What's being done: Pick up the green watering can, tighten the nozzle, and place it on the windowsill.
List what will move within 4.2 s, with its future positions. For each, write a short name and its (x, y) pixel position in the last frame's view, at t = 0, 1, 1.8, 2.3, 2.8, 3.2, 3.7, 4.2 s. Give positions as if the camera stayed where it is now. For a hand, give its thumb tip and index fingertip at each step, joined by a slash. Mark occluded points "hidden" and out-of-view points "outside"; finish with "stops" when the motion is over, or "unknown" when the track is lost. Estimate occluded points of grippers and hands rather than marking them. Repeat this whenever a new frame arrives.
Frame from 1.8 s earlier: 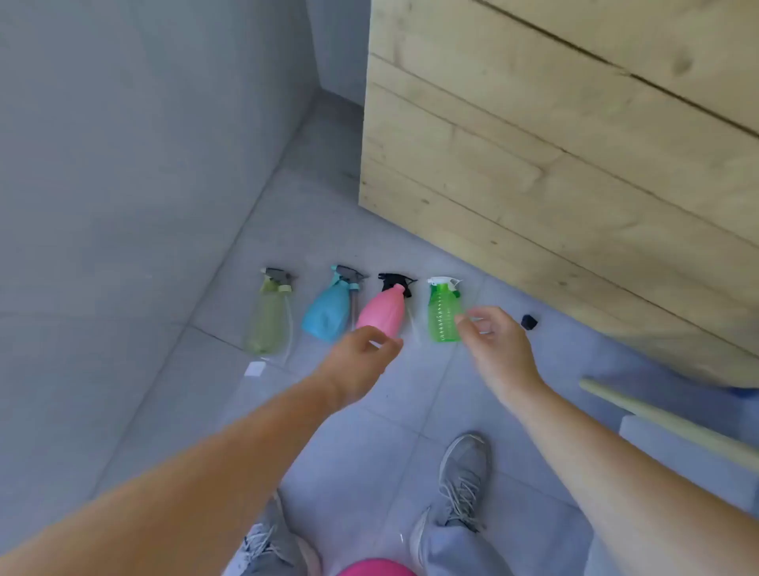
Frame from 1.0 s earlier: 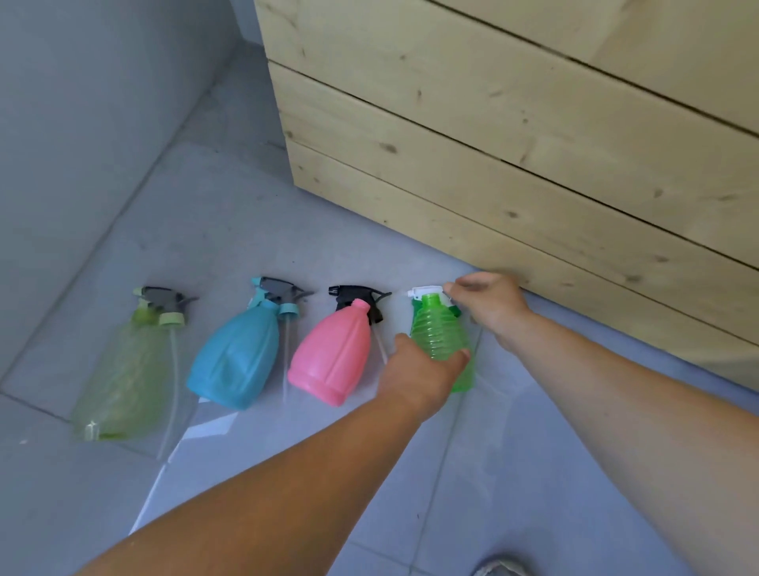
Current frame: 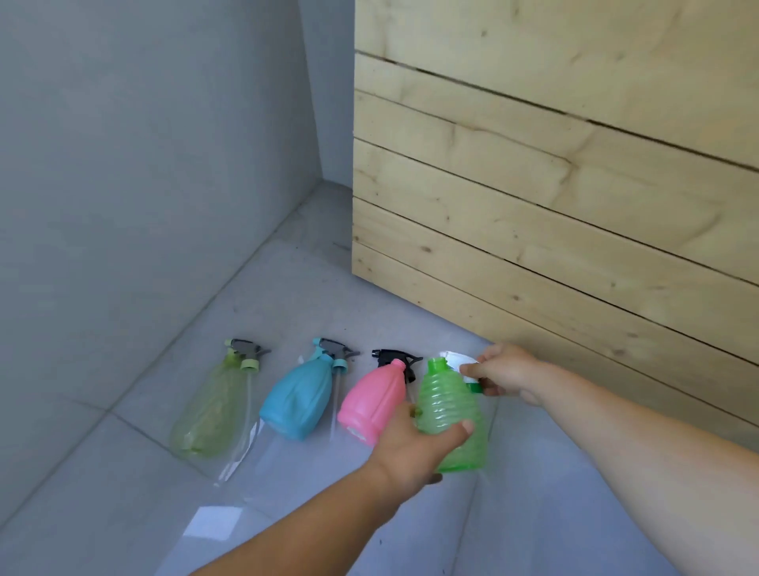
green ribbed spray bottle: (449, 417) hidden outside hidden hidden hidden hidden hidden

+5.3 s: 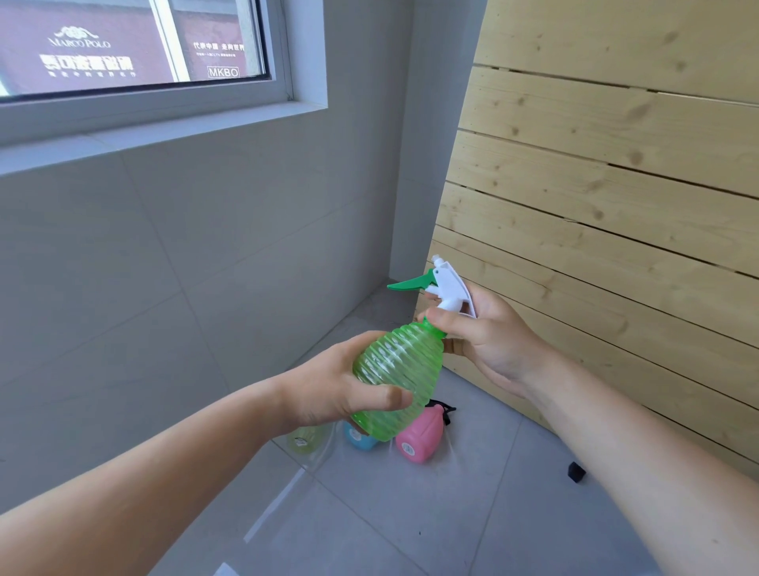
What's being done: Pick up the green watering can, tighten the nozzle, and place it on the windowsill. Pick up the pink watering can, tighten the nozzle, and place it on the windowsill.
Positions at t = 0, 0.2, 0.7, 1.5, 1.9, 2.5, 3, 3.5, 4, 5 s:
green ribbed spray bottle: (398, 379) (399, 382) (402, 362) (395, 356) (370, 314) (287, 108) (263, 85) stops
white and green spray nozzle: (447, 283) (447, 287) (443, 258) (424, 255) (355, 193) outside outside outside stops
left hand: (406, 399)/(411, 351) (414, 403)/(412, 351) (410, 356)/(411, 341) (418, 360)/(398, 330) (367, 297)/(368, 282) (266, 83)/(263, 68) (260, 69)/(236, 58) (260, 64)/(231, 50) (276, 75)/(238, 62) (439, 399)/(417, 392)
right hand: (425, 311)/(419, 294) (420, 295)/(419, 297) (440, 291)/(419, 281) (415, 290)/(413, 282) (409, 303)/(398, 285) (289, 92)/(290, 67) (264, 68)/(270, 56) (270, 68)/(275, 54) (326, 107)/(321, 107) (457, 398)/(458, 399)

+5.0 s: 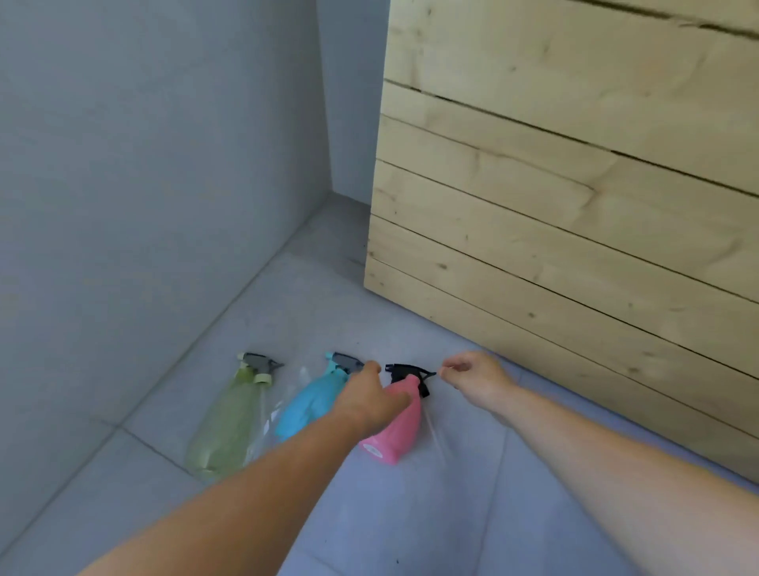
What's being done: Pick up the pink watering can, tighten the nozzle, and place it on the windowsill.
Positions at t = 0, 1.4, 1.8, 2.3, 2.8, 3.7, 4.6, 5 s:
pink spray bottle: (396, 425) (389, 394) outside hidden hidden hidden hidden hidden
black spray nozzle: (410, 373) (443, 293) hidden hidden (396, 137) (330, 182) (312, 133) (275, 158)
left hand: (413, 385)/(380, 369) (414, 401)/(370, 360) unknown
right hand: (439, 372)/(440, 369) (439, 314)/(445, 307) unknown

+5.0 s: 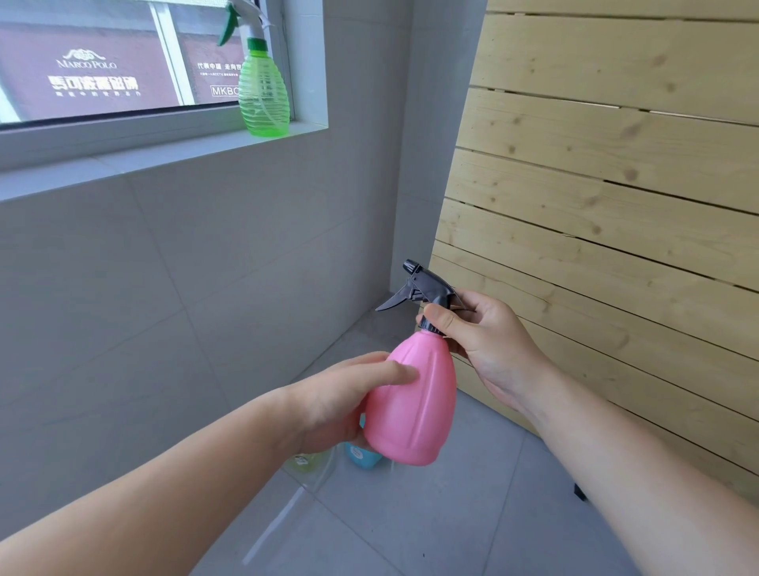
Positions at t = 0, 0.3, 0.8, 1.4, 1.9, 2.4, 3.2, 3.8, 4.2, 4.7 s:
pink spray bottle: (412, 398) (415, 398) (421, 395) (425, 391) (429, 382) (422, 383) (415, 373) (296, 218) (208, 86) (202, 106)
black spray nozzle: (426, 286) (421, 285) (429, 285) (432, 280) (444, 267) (432, 266) (431, 256) (247, 75) outside outside
left hand: (421, 380)/(422, 375) (427, 376)/(428, 375) (436, 384)/(432, 372) (451, 378)/(439, 376) (446, 374)/(441, 369) (444, 380)/(434, 352) (426, 361)/(422, 348) (282, 196)/(281, 182) (196, 66)/(185, 58) (194, 82)/(169, 69)
right hand: (427, 310)/(420, 305) (422, 305)/(417, 304) (428, 301)/(422, 302) (432, 296)/(429, 297) (446, 282)/(443, 289) (438, 282)/(432, 286) (445, 281)/(431, 284) (287, 214)/(302, 155) (204, 78)/(220, 40) (201, 103)/(202, 65)

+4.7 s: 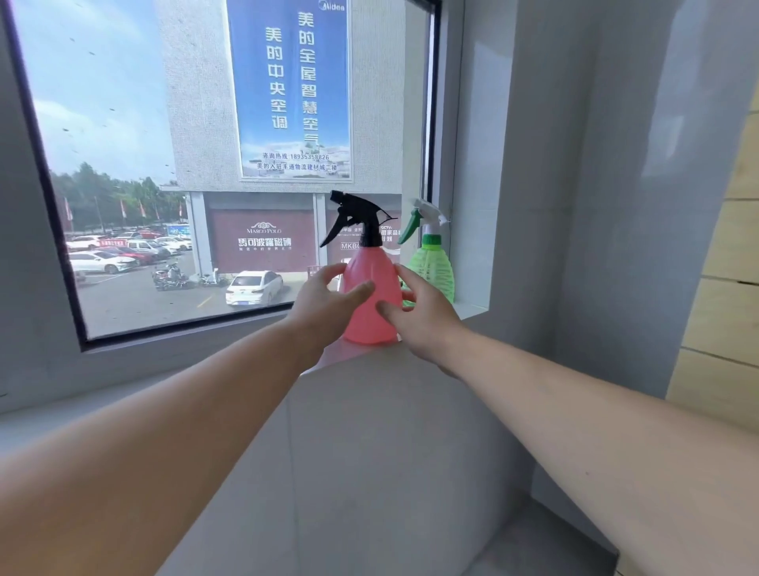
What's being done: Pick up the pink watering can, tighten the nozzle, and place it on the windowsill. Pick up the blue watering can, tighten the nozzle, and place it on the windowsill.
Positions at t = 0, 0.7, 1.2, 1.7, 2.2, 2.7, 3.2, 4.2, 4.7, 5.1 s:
left hand: (375, 281)/(349, 266) (381, 280)/(342, 262) (380, 304)/(351, 297) outside outside outside outside outside outside outside
right hand: (378, 302)/(385, 264) (381, 298)/(404, 259) (461, 352)/(465, 331) outside outside outside outside outside outside outside

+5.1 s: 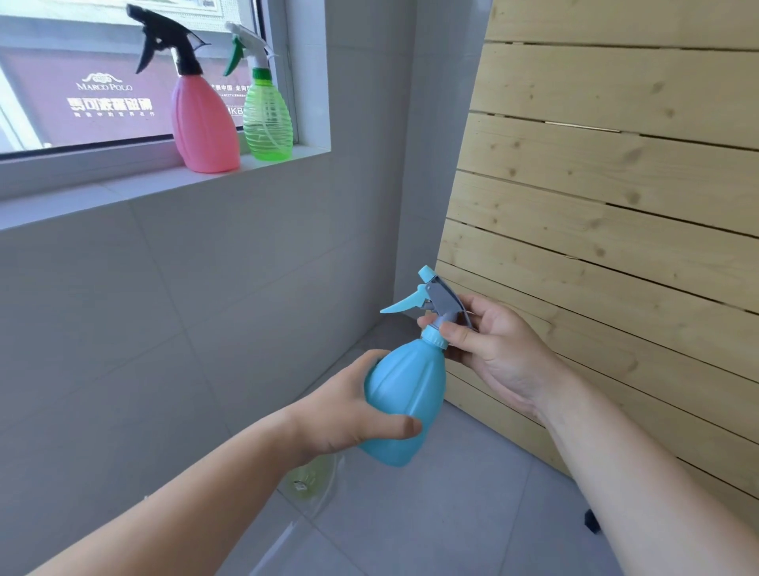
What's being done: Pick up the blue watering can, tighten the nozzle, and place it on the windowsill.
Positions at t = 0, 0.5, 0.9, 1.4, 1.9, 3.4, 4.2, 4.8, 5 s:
blue spray bottle: (403, 400) (401, 404) (404, 409) (408, 405) (412, 405) (423, 395) (410, 397) (255, 260) (165, 185)
grey and blue spray nozzle: (440, 298) (435, 299) (426, 303) (433, 302) (433, 300) (434, 289) (426, 288) (212, 118) (106, 33)
left hand: (417, 427)/(410, 368) (410, 392)/(406, 380) (414, 390)/(401, 390) (422, 393)/(399, 384) (443, 396)/(408, 386) (441, 386)/(427, 379) (437, 390)/(415, 366) (219, 236)/(240, 222) (129, 170)/(144, 149)
right hand: (440, 325)/(431, 304) (437, 327)/(428, 304) (427, 328)/(421, 308) (429, 324)/(423, 307) (430, 319)/(424, 306) (440, 305)/(432, 293) (434, 309)/(424, 297) (270, 261)/(271, 205) (161, 185)/(174, 124)

